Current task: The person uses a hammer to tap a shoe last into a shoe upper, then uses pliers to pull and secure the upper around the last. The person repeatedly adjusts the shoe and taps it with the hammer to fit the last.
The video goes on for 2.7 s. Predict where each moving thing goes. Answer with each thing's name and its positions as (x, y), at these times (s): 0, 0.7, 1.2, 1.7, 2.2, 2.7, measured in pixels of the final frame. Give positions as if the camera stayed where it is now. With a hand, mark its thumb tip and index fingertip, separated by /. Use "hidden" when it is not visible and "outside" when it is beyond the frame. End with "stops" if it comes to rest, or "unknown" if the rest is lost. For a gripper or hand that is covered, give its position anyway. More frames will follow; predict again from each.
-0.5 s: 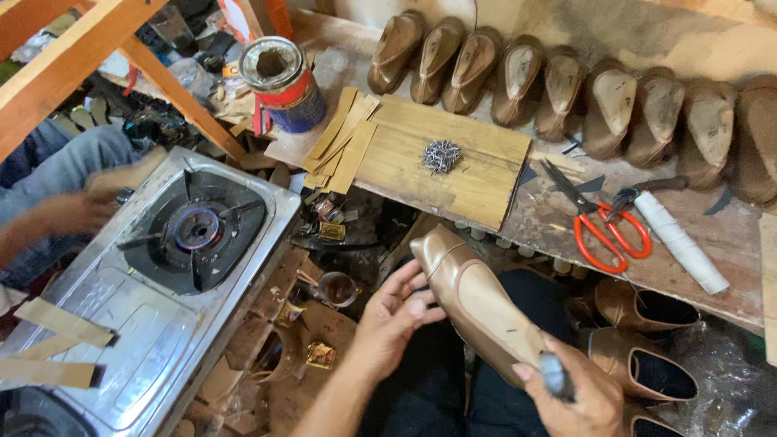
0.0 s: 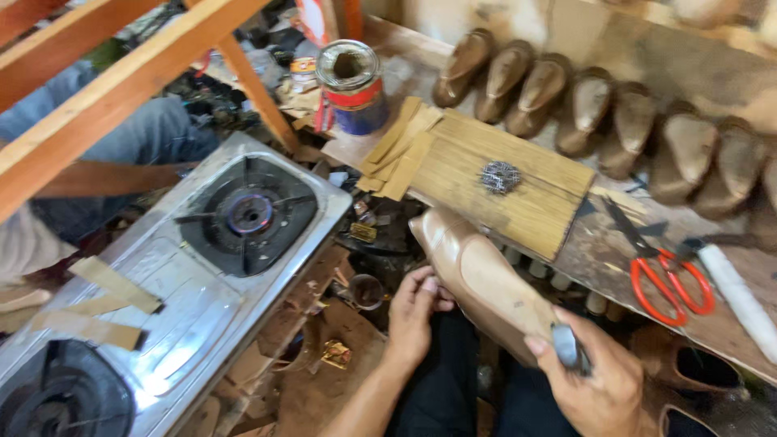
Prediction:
tan leather shoe on a last: (488, 289) (322, 226) (499, 382) outside (520, 430) outside
metal lasting pliers with hammer head: (568, 348) (383, 215) (571, 389) (585, 403) (569, 410) (596, 417)
left hand: (429, 282)/(442, 271) (362, 280)/(385, 265) (505, 351)/(496, 312) (571, 411)/(561, 358) (549, 382)/(553, 351) (580, 425)/(570, 372)
right hand: (535, 337)/(558, 308) (370, 236)/(381, 204) (558, 412)/(552, 405) (621, 434)/(585, 381) outside/(574, 390) outside/(599, 404)

